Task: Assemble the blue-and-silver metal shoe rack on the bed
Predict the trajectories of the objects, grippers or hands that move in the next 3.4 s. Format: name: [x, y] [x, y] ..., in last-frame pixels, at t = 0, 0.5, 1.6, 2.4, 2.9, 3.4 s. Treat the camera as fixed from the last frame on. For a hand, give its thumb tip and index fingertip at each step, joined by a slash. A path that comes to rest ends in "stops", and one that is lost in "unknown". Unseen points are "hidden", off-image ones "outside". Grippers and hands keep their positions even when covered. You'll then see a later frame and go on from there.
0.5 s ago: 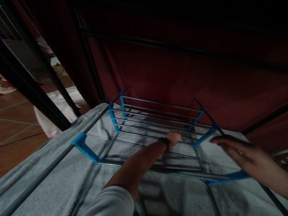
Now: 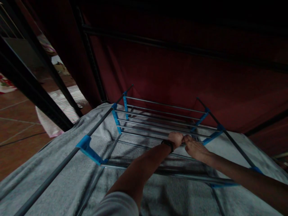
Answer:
left hand: [183, 140]/[179, 139] [180, 141]/[181, 137] [119, 133]/[120, 126] [122, 129]/[120, 127] [121, 130]/[122, 126] [121, 127]/[121, 126]
right hand: [188, 147]/[181, 140] [182, 141]/[180, 141] [183, 142]/[182, 142] [154, 140]/[149, 132] [120, 130]/[121, 127] [120, 129]/[120, 129]

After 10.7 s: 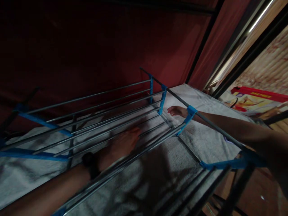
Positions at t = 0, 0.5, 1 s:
left hand: [135, 138]/[142, 134] [147, 122]/[150, 122] [147, 120]/[150, 118]
right hand: [170, 111]/[168, 111] [165, 114]/[162, 112] [158, 114]/[158, 111]

